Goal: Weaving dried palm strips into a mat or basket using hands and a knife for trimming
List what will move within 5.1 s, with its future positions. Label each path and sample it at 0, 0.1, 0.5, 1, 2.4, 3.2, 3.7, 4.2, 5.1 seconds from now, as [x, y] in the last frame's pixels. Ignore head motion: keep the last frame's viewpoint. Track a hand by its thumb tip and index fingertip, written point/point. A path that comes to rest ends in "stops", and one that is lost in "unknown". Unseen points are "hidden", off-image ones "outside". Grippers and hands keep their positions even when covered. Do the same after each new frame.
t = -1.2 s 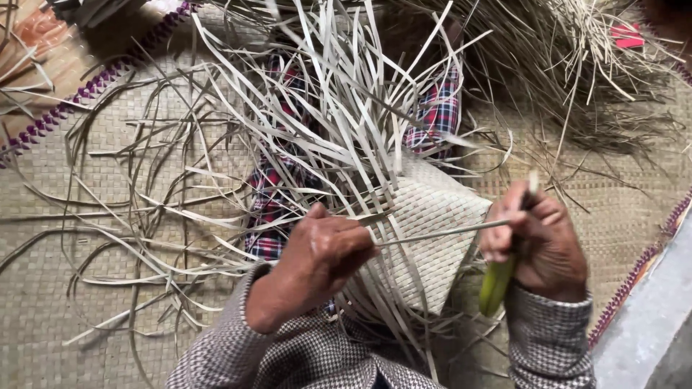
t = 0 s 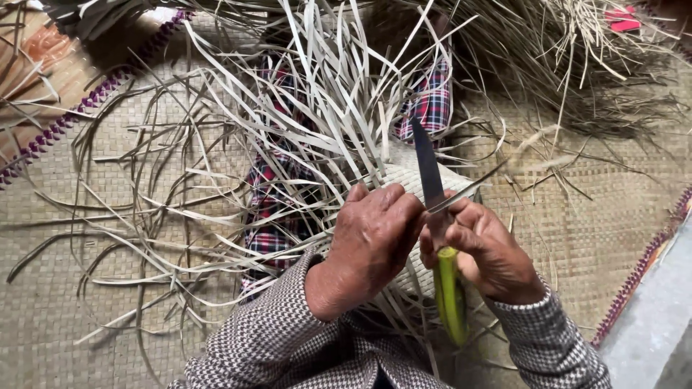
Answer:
knife with yellow-green handle: [439, 232] [444, 221] [497, 190] [427, 222] [466, 216] [476, 234] [443, 213] [459, 231] [531, 214]
single dried palm strip: [460, 197] [459, 204] [453, 194] [432, 199] [414, 203] [398, 228] [414, 216] [397, 240] [43, 220]
left hand: [428, 213]/[415, 221] [428, 216]/[414, 221] [405, 218]/[393, 221] [410, 217]/[405, 222] [294, 195]/[291, 205] [299, 235]/[288, 259] [382, 215]/[376, 189] [326, 247]/[318, 259] [69, 226]/[58, 221]
right hand: [452, 233]/[427, 201] [453, 216]/[436, 206] [508, 179]/[504, 176] [417, 215]/[419, 207] [464, 190]/[465, 197] [477, 208]/[472, 217] [438, 212]/[435, 202] [457, 223]/[454, 225] [530, 212]/[536, 199]

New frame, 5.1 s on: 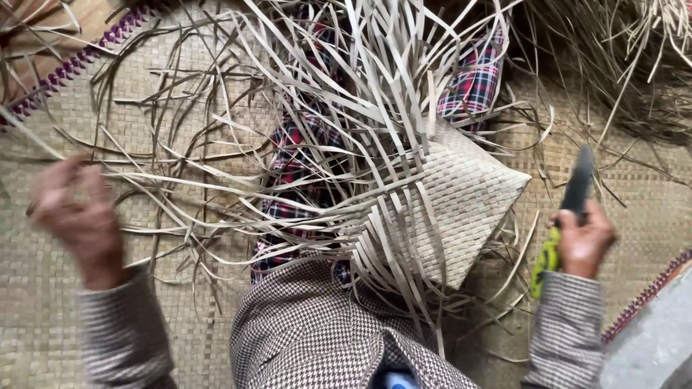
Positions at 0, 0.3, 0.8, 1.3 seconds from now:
single dried palm strip: [52, 151] [143, 174] [160, 179] [161, 177]
left hand: [79, 162]/[68, 155] [337, 169]/[340, 173] [362, 192]/[356, 198] [368, 199]/[361, 210]
right hand: [564, 216]/[573, 204] [505, 210]/[512, 198] [535, 183]/[530, 172] [431, 188]/[432, 162]

